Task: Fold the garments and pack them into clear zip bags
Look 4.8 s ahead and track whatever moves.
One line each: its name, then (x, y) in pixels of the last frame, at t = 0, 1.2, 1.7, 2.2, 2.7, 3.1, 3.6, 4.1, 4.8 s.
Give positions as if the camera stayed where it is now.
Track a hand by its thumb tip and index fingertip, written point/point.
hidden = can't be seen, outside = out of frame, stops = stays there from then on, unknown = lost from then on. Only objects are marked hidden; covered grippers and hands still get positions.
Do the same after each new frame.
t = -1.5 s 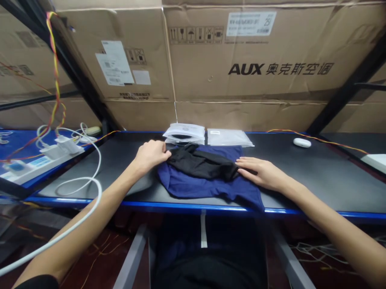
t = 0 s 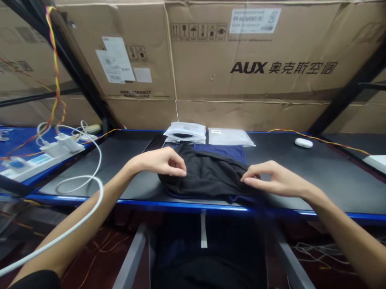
black garment: (208, 173) (207, 170) (209, 174) (208, 174) (208, 174) (208, 174) (208, 174) (208, 174) (201, 185)
navy blue garment: (224, 152) (224, 152) (224, 152) (224, 152) (224, 152) (224, 152) (224, 152) (224, 152) (246, 166)
clear zip bag with white insert: (186, 129) (186, 129) (186, 129) (186, 129) (190, 129) (192, 129) (213, 151) stops
left hand: (185, 175)/(185, 176) (198, 147)/(198, 146) (207, 169)/(209, 154) (205, 167)/(208, 154) (172, 138)/(186, 129) (181, 130)/(187, 124) (197, 161)/(210, 153) (183, 159)/(189, 159) (184, 163)/(189, 162)
right hand: (246, 181)/(244, 185) (236, 144)/(237, 145) (218, 174)/(214, 155) (219, 174)/(214, 155) (220, 173)/(215, 156) (220, 173)/(215, 156) (234, 163)/(226, 160) (239, 157)/(231, 157) (191, 164)/(190, 165)

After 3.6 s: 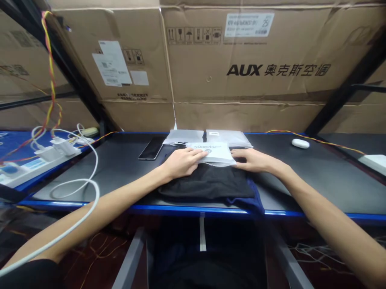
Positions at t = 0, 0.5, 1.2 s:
black garment: (206, 178) (206, 178) (199, 188)
navy blue garment: (253, 199) (253, 199) (243, 168)
left hand: (195, 164)/(208, 155) (181, 162)/(186, 161) (181, 165)/(187, 164)
right hand: (232, 165)/(224, 162) (237, 158)/(229, 158) (188, 167)/(188, 168)

